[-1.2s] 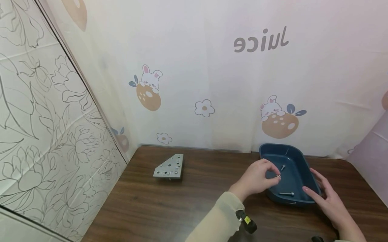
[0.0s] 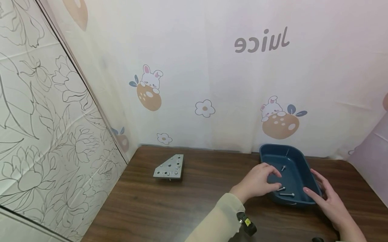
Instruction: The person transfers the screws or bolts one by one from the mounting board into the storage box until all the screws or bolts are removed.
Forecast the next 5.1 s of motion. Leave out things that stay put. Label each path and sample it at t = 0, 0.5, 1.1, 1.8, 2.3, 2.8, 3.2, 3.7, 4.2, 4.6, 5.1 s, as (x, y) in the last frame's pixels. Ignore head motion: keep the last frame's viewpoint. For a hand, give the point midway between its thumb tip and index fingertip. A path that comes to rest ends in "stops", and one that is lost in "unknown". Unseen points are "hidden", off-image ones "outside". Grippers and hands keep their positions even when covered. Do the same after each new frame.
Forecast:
left hand: (287, 183) (288, 183) (286, 180) (277, 177) (262, 175) (245, 177) (231, 176) (216, 172) (201, 167) (190, 165) (182, 166)

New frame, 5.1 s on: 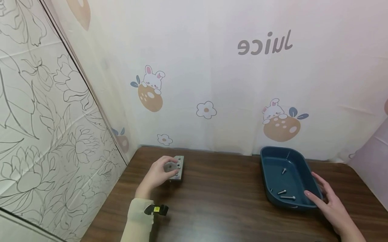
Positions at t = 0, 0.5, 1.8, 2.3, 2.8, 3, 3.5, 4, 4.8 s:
left hand: (183, 167) (182, 170) (182, 176) stops

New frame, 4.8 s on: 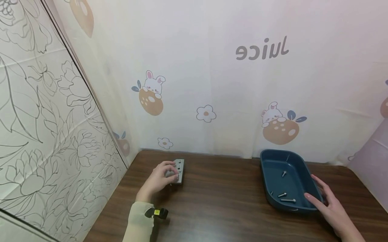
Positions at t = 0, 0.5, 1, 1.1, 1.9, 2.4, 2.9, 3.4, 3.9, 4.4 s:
short silver bolt: (178, 177) (178, 176) (178, 175) (178, 174) (188, 159) (200, 156) (211, 156) (222, 157) (238, 159) (254, 166)
left hand: (183, 177) (183, 176) (183, 174) (183, 174) (193, 157) (205, 155) (217, 155) (229, 155) (244, 158) (262, 166)

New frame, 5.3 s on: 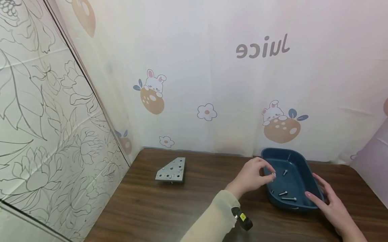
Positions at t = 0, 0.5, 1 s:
short silver bolt: (273, 175) (276, 181) (277, 183)
left hand: (282, 177) (283, 183) (285, 184)

